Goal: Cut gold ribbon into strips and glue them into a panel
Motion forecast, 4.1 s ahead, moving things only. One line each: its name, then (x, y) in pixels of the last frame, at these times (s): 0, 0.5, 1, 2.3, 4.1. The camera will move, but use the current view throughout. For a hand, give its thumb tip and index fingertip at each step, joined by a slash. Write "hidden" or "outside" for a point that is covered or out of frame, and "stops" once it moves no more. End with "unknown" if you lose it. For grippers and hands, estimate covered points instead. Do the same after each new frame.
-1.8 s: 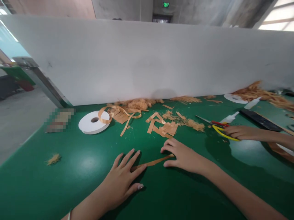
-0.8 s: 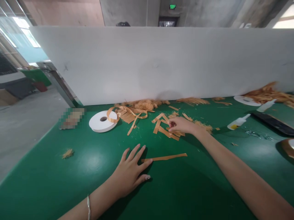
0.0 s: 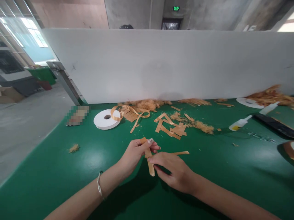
white glue bottle with yellow label: (239, 124) (239, 124) (239, 124) (239, 124) (209, 121)
wide gold ribbon strip: (148, 158) (149, 169) (152, 167) (156, 172) (153, 183)
small white glue cap: (251, 116) (251, 116) (251, 116) (251, 116) (206, 110)
left hand: (154, 140)/(157, 146) (159, 149)/(155, 164) (164, 156)/(160, 166) (155, 167)/(151, 168) (164, 159)/(159, 148)
right hand: (158, 166)/(149, 164) (161, 151)/(157, 150) (154, 150)/(154, 150) (155, 153)/(158, 156) (203, 125)/(202, 123)

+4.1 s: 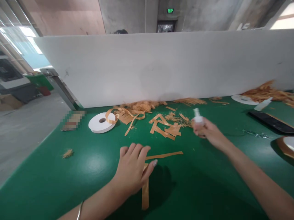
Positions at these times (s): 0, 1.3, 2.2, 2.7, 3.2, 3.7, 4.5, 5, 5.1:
white glue bottle with yellow label: (199, 121) (165, 146) (170, 137) (174, 134) (177, 129) (174, 130) (172, 135) (149, 143) (146, 145)
small white glue cap: (196, 110) (137, 149) (139, 139) (138, 140) hidden hidden (137, 142) stops
left hand: (154, 161)/(151, 151) (147, 150)/(146, 154) (142, 137)/(145, 137) (142, 138)/(140, 140) (142, 140)/(140, 141) (139, 140)/(139, 142) (143, 164)/(143, 160) (141, 176)/(139, 164) (142, 176)/(138, 165)
right hand: (194, 125)/(194, 123) (163, 154)/(163, 144) (172, 133)/(171, 137) (175, 131)/(173, 135) (178, 127)/(176, 128) (178, 128)/(179, 130) (177, 127)/(174, 132) (149, 141)/(154, 142) (146, 144)/(152, 144)

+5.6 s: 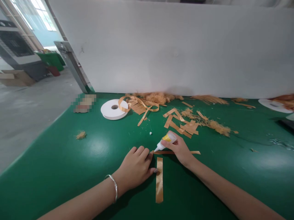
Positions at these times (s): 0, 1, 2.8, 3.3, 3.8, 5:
white glue bottle with yellow label: (166, 141) (166, 142) (180, 108) (187, 110) (188, 114) (178, 130)
right hand: (160, 141)/(169, 143) (159, 142)/(169, 145) (177, 108)/(176, 107) (186, 101)/(188, 109) (189, 116)/(185, 112) (175, 134)/(175, 125)

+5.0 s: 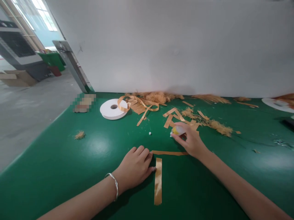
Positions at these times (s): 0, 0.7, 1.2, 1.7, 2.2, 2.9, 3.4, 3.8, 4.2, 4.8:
white glue bottle with yellow label: (178, 130) (184, 125) (167, 138) (165, 140) (164, 141) (169, 142) (168, 145) (170, 145) (173, 145) (180, 147)
right hand: (174, 134)/(174, 124) (182, 124)/(179, 121) (164, 136)/(164, 137) (160, 138)/(164, 140) (158, 141)/(164, 142) (163, 141)/(168, 143) (159, 147)/(166, 147) (161, 147)/(168, 148) (164, 147)/(171, 148) (171, 147)/(177, 149)

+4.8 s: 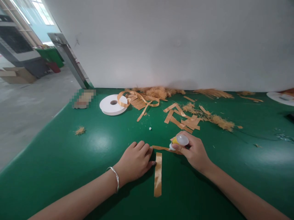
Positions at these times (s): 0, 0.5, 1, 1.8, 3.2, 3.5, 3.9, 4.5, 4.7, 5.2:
white glue bottle with yellow label: (179, 142) (188, 143) (198, 145) (214, 148) (192, 137) (173, 138) (172, 139) (180, 141) (184, 142) (195, 144)
right hand: (171, 142)/(176, 144) (178, 144)/(183, 147) (189, 145)/(193, 146) (204, 147)/(208, 150) (185, 135)/(187, 137) (165, 139)/(169, 138) (164, 141)/(168, 140) (171, 142)/(174, 142) (175, 144)/(178, 143) (187, 145)/(189, 144)

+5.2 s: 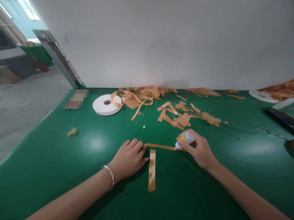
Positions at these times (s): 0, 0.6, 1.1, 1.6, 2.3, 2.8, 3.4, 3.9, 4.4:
white glue bottle with yellow label: (185, 140) (159, 134) (153, 135) (158, 137) (172, 139) (171, 138) (153, 137) (154, 137) (164, 140)
right hand: (177, 142)/(179, 140) (152, 137)/(155, 136) (146, 138)/(150, 137) (151, 138)/(155, 136) (164, 140)/(167, 139) (167, 138)/(167, 136) (146, 140)/(150, 138) (147, 139)/(152, 138) (157, 143)/(162, 142)

